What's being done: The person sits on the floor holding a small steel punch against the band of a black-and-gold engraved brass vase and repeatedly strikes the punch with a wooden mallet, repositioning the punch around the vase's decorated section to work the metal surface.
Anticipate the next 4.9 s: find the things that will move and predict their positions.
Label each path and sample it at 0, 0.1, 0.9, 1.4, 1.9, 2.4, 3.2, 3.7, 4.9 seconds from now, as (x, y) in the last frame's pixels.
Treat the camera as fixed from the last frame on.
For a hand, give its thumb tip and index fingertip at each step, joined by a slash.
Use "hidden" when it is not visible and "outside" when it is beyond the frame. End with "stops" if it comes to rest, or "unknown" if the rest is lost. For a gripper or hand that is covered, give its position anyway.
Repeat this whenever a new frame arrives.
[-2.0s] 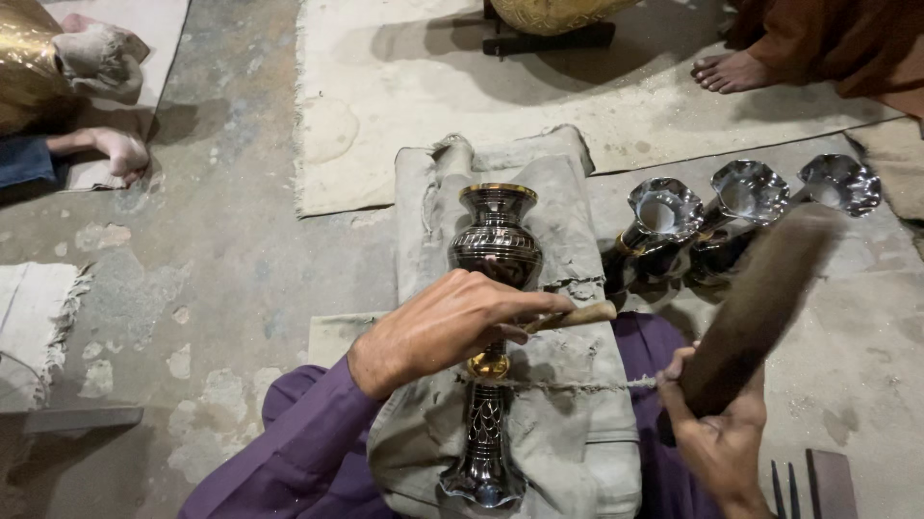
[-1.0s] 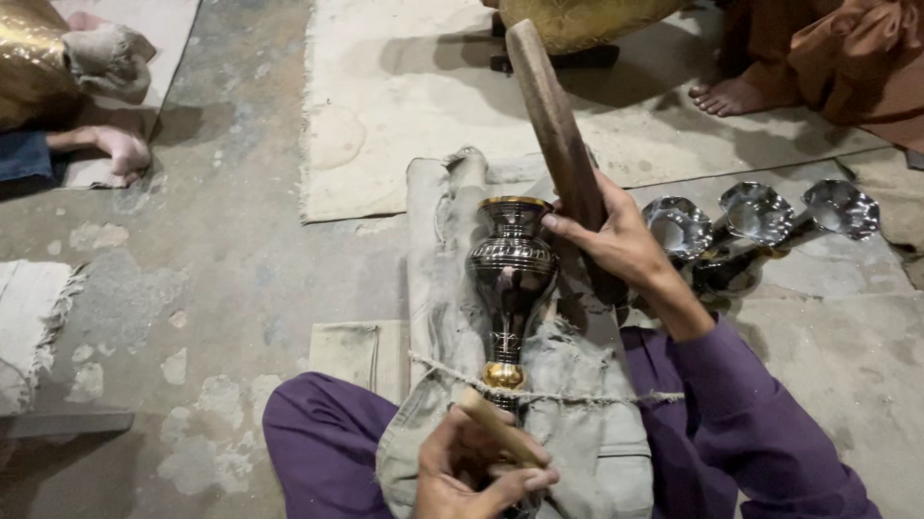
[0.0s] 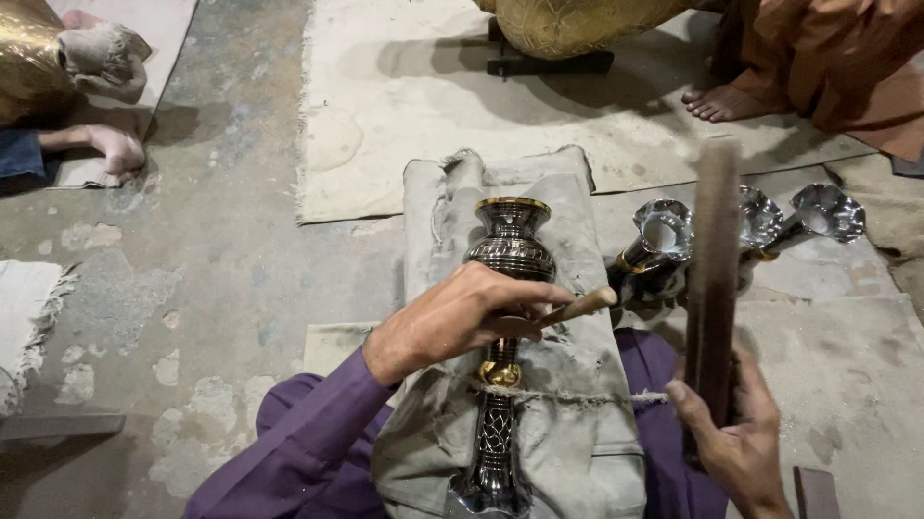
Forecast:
wooden mallet stick: (712, 296) (718, 297) (742, 372) (672, 337) (703, 311) (632, 252) (549, 180) (602, 215) (700, 255)
small engraving punch: (572, 308) (575, 312) (585, 342) (581, 330) (544, 295) (501, 287) (489, 281) (514, 282) (547, 300)
left hand: (533, 331)/(574, 297) (535, 333)/(577, 303) (523, 327)/(589, 321) (533, 333)/(580, 315) (511, 330)/(539, 274) (517, 320)/(497, 269) (508, 316)/(486, 269) (501, 321)/(507, 264) (510, 337)/(548, 284)
right hand: (671, 390)/(692, 358) (682, 389)/(710, 346) (688, 398)/(704, 373) (685, 396)/(705, 363) (729, 355)/(742, 288) (714, 323)/(697, 242) (674, 252)/(636, 177) (689, 283)/(672, 204) (711, 343)/(750, 282)

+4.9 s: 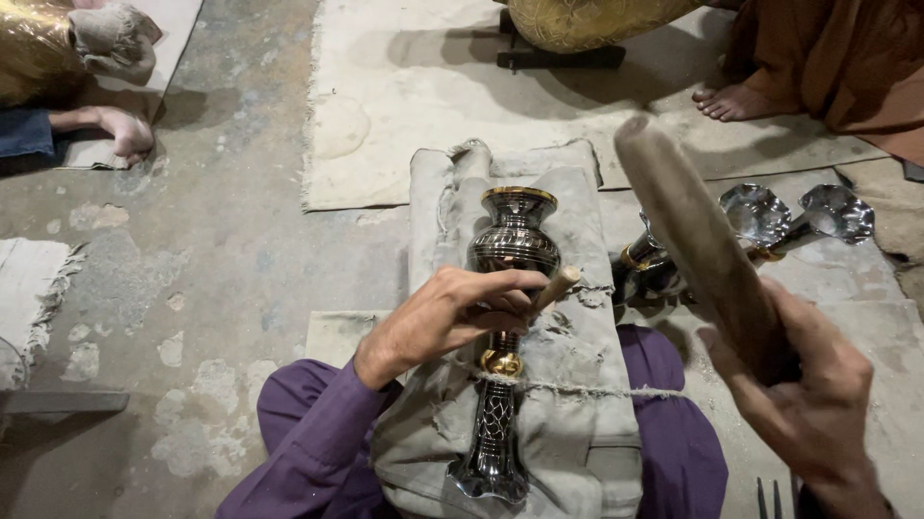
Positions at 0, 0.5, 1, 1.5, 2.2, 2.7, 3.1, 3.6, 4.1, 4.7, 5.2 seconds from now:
wooden mallet stick: (705, 252) (706, 291) (666, 291) (635, 262) (704, 159) (683, 211) (667, 260) (678, 269) (683, 267) (726, 225) (727, 288)
small engraving punch: (550, 293) (565, 304) (520, 279) (531, 281) (526, 276) (529, 276) (531, 277) stops
left hand: (512, 328)/(551, 277) (527, 331)/(567, 289) (511, 316)/(528, 262) (513, 315)/(530, 264) (510, 312)/(523, 262) (513, 313)/(522, 260) (511, 311)/(523, 258) (511, 311)/(528, 258) stops
right hand: (712, 341)/(754, 280) (717, 340)/(749, 273) (712, 351)/(717, 284) (720, 328)/(705, 260) (737, 272)/(744, 196) (752, 290)/(740, 213) (760, 316)/(736, 240) (768, 324)/(741, 244) (767, 324)/(748, 246) (751, 322)/(756, 241) (736, 340)/(722, 262)

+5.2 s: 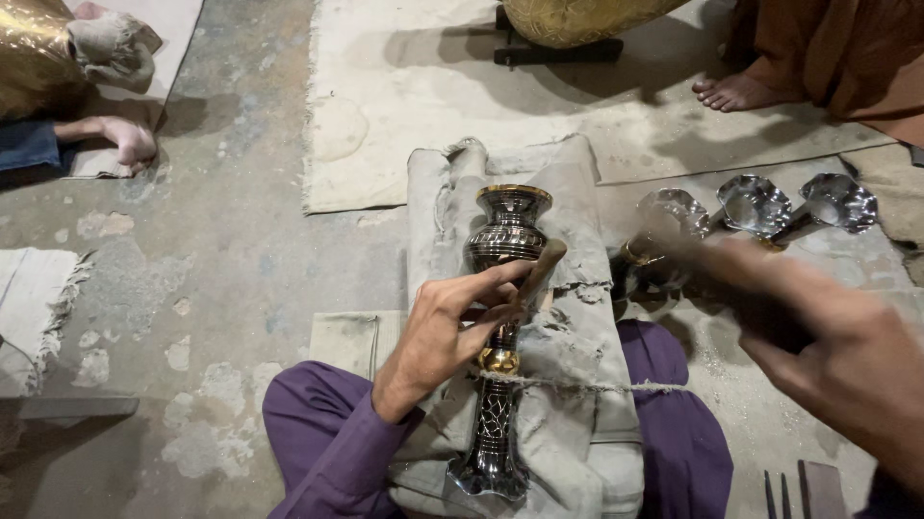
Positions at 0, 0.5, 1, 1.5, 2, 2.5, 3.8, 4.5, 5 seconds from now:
wooden mallet stick: (729, 281) (666, 281) (633, 274) (711, 289) (656, 329) (665, 222) (602, 153) (671, 271) (652, 274)
small engraving punch: (537, 275) (536, 281) (542, 285) (553, 291) (556, 318) (436, 293) (440, 301) (545, 290) (549, 291)
left hand: (512, 313)/(529, 260) (511, 316)/(527, 262) (520, 321)/(540, 267) (517, 321)/(551, 279) (521, 340)/(557, 307) (458, 325)/(446, 283) (458, 341)/(438, 273) (518, 322)/(550, 278) (521, 325)/(555, 278)
right hand: (740, 333)/(724, 255) (751, 346)/(721, 268) (708, 338)/(690, 266) (724, 340)/(732, 260) (702, 366)/(711, 322) (646, 308)/(668, 258) (572, 255)/(594, 195) (673, 365)/(699, 297) (715, 335)/(725, 272)

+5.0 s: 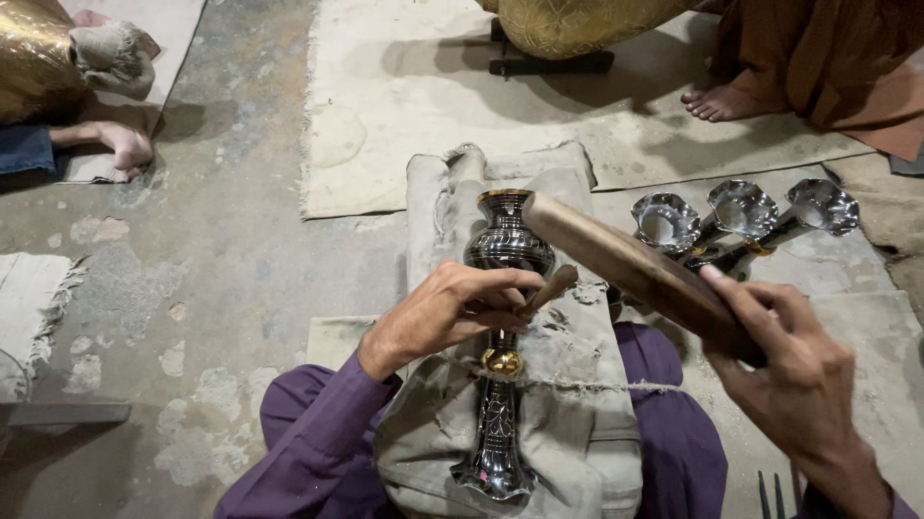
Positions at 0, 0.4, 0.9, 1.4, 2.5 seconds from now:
wooden mallet stick: (645, 277) (674, 274) (693, 270) (674, 280) (641, 277)
left hand: (518, 327)/(552, 280) (518, 328)/(555, 285) (514, 328)/(543, 281) (516, 331)/(548, 283) (518, 321)/(533, 271)
right hand: (707, 337)/(716, 274) (716, 345)/(729, 267) (736, 342)/(751, 265) (726, 335)/(740, 261) (696, 341)/(700, 273)

